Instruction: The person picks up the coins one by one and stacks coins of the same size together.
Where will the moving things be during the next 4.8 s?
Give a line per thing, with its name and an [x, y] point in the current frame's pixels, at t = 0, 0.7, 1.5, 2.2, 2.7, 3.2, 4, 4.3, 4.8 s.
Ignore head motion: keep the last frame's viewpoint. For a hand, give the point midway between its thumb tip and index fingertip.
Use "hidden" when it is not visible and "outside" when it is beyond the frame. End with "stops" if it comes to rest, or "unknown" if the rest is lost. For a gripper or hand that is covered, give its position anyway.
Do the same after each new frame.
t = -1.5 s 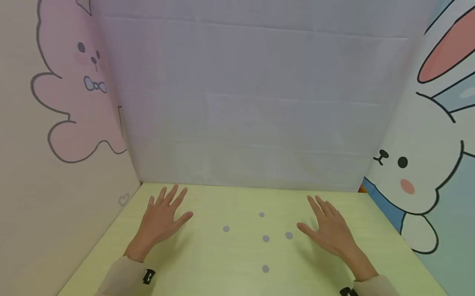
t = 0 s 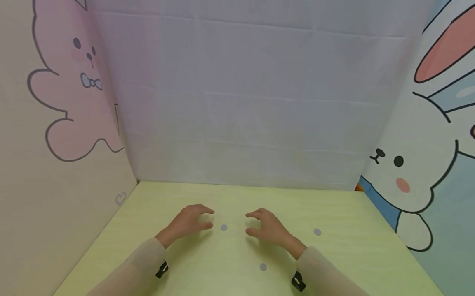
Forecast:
silver coin: [224, 228] [224, 228] [224, 228] [224, 227] [222, 232] [219, 236] [215, 247] stops
left hand: [211, 219] [216, 225] [219, 223] [220, 227] [220, 231] [217, 236] [213, 246] stops
right hand: [245, 224] [234, 228] [227, 225] [224, 227] [223, 231] [219, 237] [215, 247] stops

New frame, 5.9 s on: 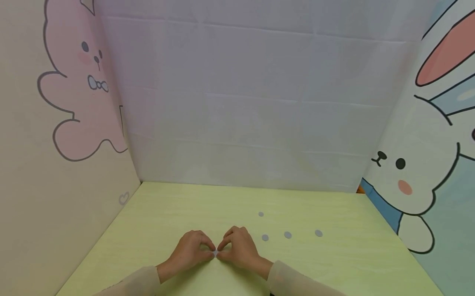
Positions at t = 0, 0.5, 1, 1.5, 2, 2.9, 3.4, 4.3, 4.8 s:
silver coin: [265, 238] [265, 238] [265, 238] [265, 238] [265, 238] [265, 237] [263, 237] [257, 240] [244, 245]
right hand: [216, 254] [216, 254] [226, 244] [253, 231] [265, 234] [264, 238] [262, 237] [255, 241] [243, 245]

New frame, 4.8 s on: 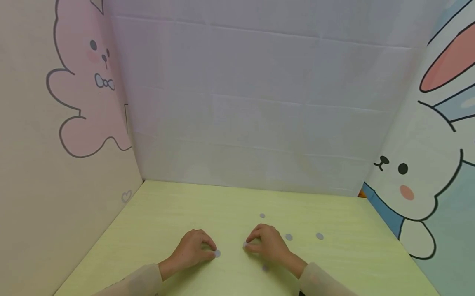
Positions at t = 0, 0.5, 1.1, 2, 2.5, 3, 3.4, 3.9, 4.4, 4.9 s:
silver coin: [246, 245] [234, 248] [222, 251] [217, 252] stops
right hand: [245, 245] [233, 248] [221, 252] [216, 253] [217, 254] [218, 254] [217, 254] [217, 254] [218, 254] [222, 252]

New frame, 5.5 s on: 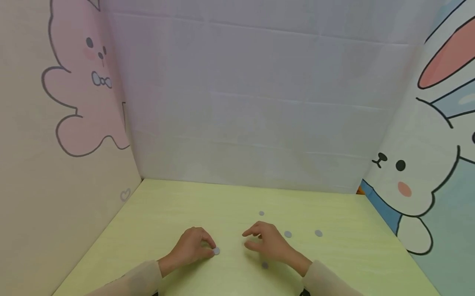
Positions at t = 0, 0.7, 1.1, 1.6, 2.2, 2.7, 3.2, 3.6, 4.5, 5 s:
small silver coin: [265, 266] [265, 266] [265, 266] [265, 266] [264, 265] [263, 263] [259, 254] stops
right hand: [242, 241] [263, 250] [264, 260] [264, 267] [263, 265] [261, 263] [258, 255] stops

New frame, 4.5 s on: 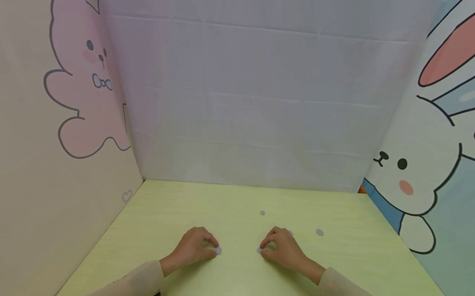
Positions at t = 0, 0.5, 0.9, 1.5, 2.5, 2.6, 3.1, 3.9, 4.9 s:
left hand: [217, 252] [216, 252] [225, 248] [248, 249] [258, 251] stops
right hand: [258, 251] [258, 251] [258, 252] [258, 252] [258, 251] [258, 251] [259, 251] [270, 226] [262, 215]

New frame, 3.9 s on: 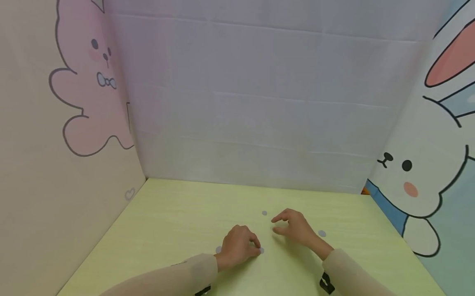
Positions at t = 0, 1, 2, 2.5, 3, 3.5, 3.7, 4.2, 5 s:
small silver coin: [264, 213] [264, 213] [264, 214] [264, 214] [265, 216] [267, 220] [267, 223] [269, 231] [268, 246]
right hand: [272, 226] [264, 215] [263, 214] [263, 215] [265, 217] [266, 221] [267, 223] [269, 232] [269, 247]

